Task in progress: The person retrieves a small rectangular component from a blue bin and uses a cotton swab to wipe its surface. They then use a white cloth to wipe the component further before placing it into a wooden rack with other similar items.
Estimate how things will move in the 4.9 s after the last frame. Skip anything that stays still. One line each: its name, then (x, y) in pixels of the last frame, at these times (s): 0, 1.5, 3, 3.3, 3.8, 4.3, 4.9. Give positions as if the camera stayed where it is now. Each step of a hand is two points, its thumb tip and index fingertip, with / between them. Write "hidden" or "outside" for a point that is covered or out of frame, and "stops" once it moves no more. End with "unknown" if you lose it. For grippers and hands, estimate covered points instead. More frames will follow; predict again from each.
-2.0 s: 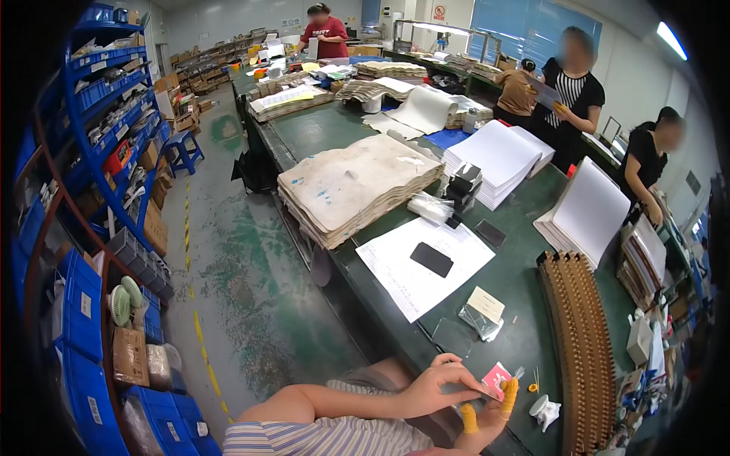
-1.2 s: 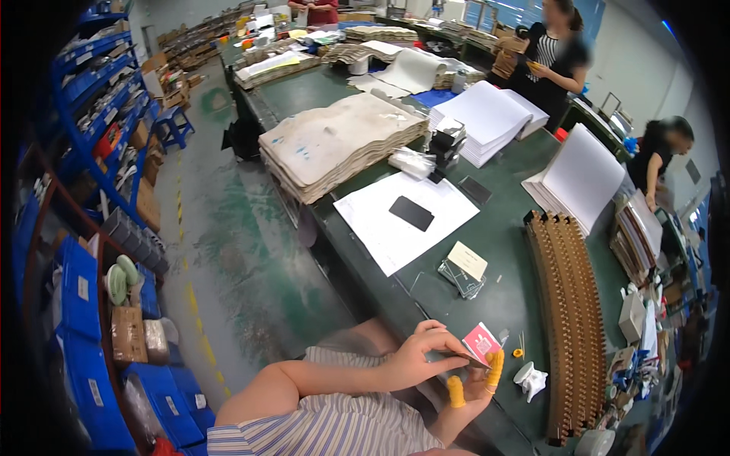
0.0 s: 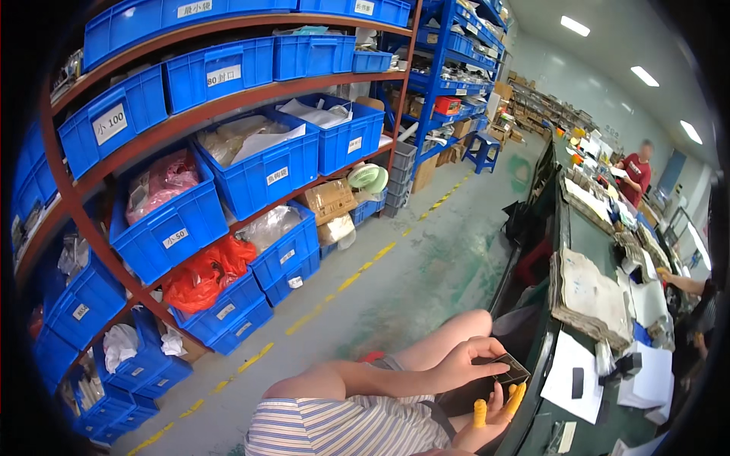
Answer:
small rectangular glass panel: (510, 369) (461, 266) outside outside hidden hidden hidden
printed paper form: (267, 140) (279, 149) hidden hidden hidden hidden hidden
left hand: (503, 370)/(505, 363) (258, 165)/(244, 168) unknown
right hand: (476, 400)/(520, 384) (457, 270)/(478, 266) outside unknown

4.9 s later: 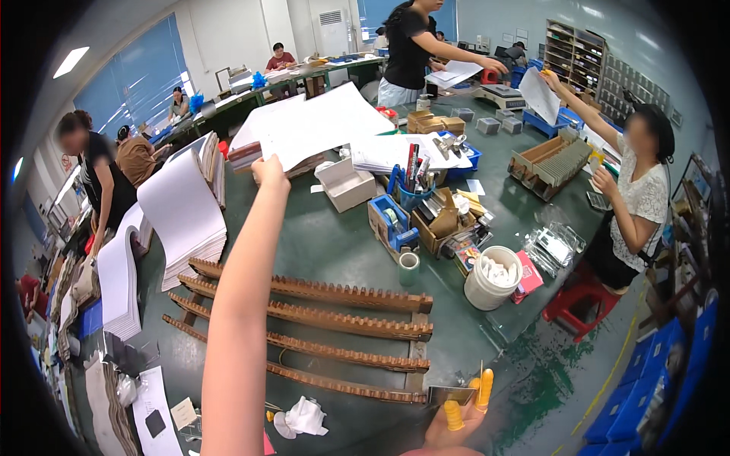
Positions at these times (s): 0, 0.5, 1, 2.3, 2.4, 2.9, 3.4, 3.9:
small rectangular glass panel: (449, 397) (457, 400) (471, 397) outside outside outside outside outside
printed paper form: (325, 123) (360, 127) (379, 144) stops
thin wooden swab stick: (480, 370) (486, 384) (498, 383) hidden hidden hidden hidden hidden
left hand: (273, 153)/(269, 152) (350, 153)/(330, 144) (335, 177)/(319, 136) outside outside outside outside outside
right hand: (451, 399)/(481, 376) (457, 413)/(498, 385) (488, 410)/(501, 388) outside outside outside outside outside

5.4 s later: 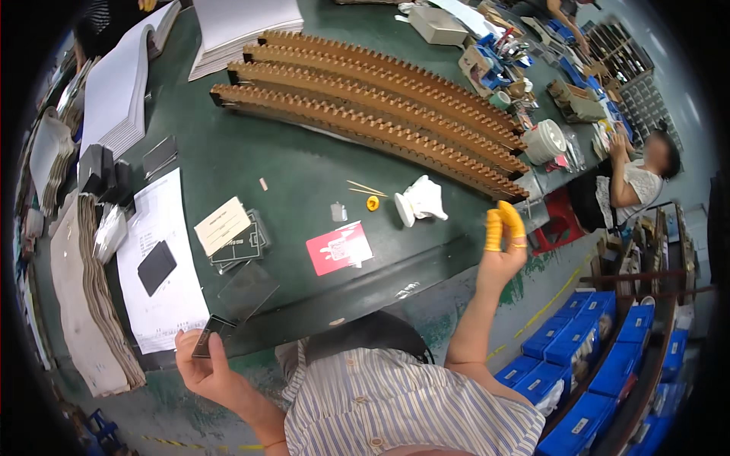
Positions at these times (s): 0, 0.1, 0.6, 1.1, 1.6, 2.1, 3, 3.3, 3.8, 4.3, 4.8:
small rectangular glass panel: (213, 336) (201, 345) (242, 335) (281, 327) (293, 329) (293, 325) (323, 319) (323, 321) (321, 322) (320, 322) (308, 322)
thin wooden swab stick: hidden hidden hidden hidden hidden hidden (360, 336) (351, 342) (344, 342) (342, 340) (342, 256)
left hand: (213, 336)/(203, 338) (206, 342)/(197, 343) (251, 334)/(239, 342) (284, 329)/(276, 332) (294, 331)/(289, 333) (297, 328)/(290, 328) (319, 332)/(314, 328) (323, 334)/(317, 327) (322, 335)/(315, 328) (319, 335)/(313, 330) (305, 330)/(301, 331)
right hand: (491, 217)/(502, 206) (514, 216)/(526, 208) (532, 206)/(536, 203) (513, 237)/(514, 220) (358, 254)/(356, 242) (345, 260)/(343, 246) (365, 360)/(365, 337) (363, 367)/(357, 347) (359, 366)/(350, 351) (356, 361)/(350, 351) (353, 261)/(352, 249)

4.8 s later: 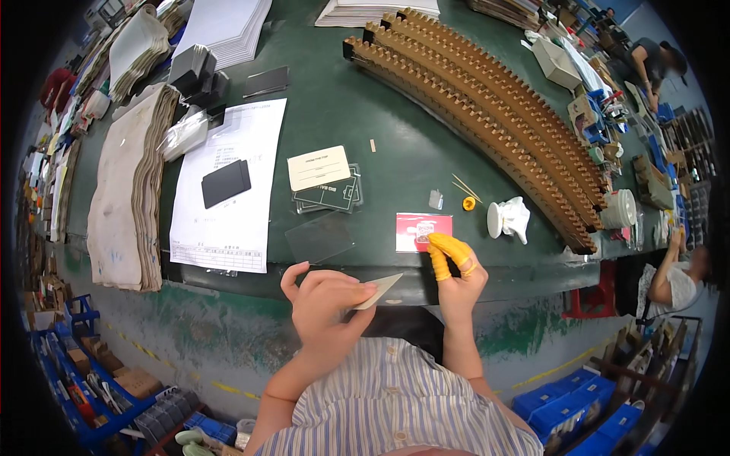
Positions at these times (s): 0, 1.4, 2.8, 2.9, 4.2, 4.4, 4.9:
small rectangular glass panel: (378, 291) (386, 293) (407, 276) (413, 285) (410, 292) stops
thin wooden swab stick: (425, 242) (397, 321) (439, 293) (434, 311) (419, 317) stops
left hand: (368, 297)/(370, 296) (376, 306)/(378, 298) (396, 283)/(396, 284) (400, 289)/(402, 290) (403, 302)/(406, 297) stops
right hand: (433, 250)/(439, 238) (395, 350)/(405, 335) (437, 311)/(452, 306) (427, 328)/(441, 323) (414, 336)/(427, 335) stops

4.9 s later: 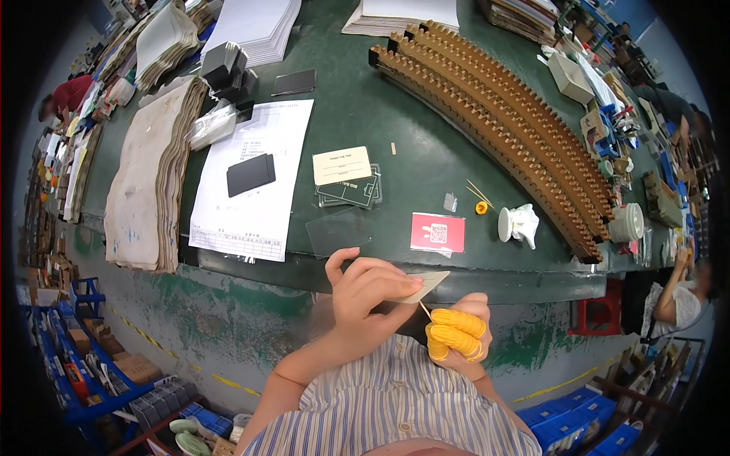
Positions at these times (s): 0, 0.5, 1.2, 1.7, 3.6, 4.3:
small rectangular glass panel: (420, 285) (418, 286) (416, 286) (388, 270) hidden hidden
thin wooden swab stick: (425, 310) (420, 314) (418, 314) (438, 240) (422, 295) (420, 296)
left hand: (414, 296)/(417, 288) (413, 297)/(416, 289) (409, 297)/(412, 289) (384, 276)/(386, 272) unknown
right hand: (420, 330)/(432, 326) (413, 338)/(425, 329) (417, 335)/(427, 326) (446, 253)/(451, 241) (420, 317)/(433, 307) (417, 318)/(429, 308)

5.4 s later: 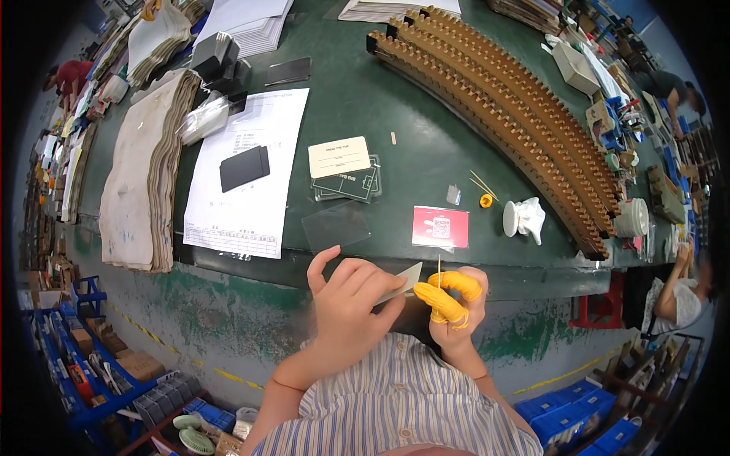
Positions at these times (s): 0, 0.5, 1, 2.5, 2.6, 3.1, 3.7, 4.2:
thin wooden swab stick: (439, 271) (439, 272) (444, 267) (481, 260) (479, 260) hidden hidden hidden
right hand: (428, 298)/(434, 281) (428, 297)/(428, 285) (432, 293)/(433, 281) (466, 280)/(479, 250) (467, 283)/(477, 251) (430, 304)/(437, 296) (431, 299)/(435, 290) (432, 294)/(435, 286)

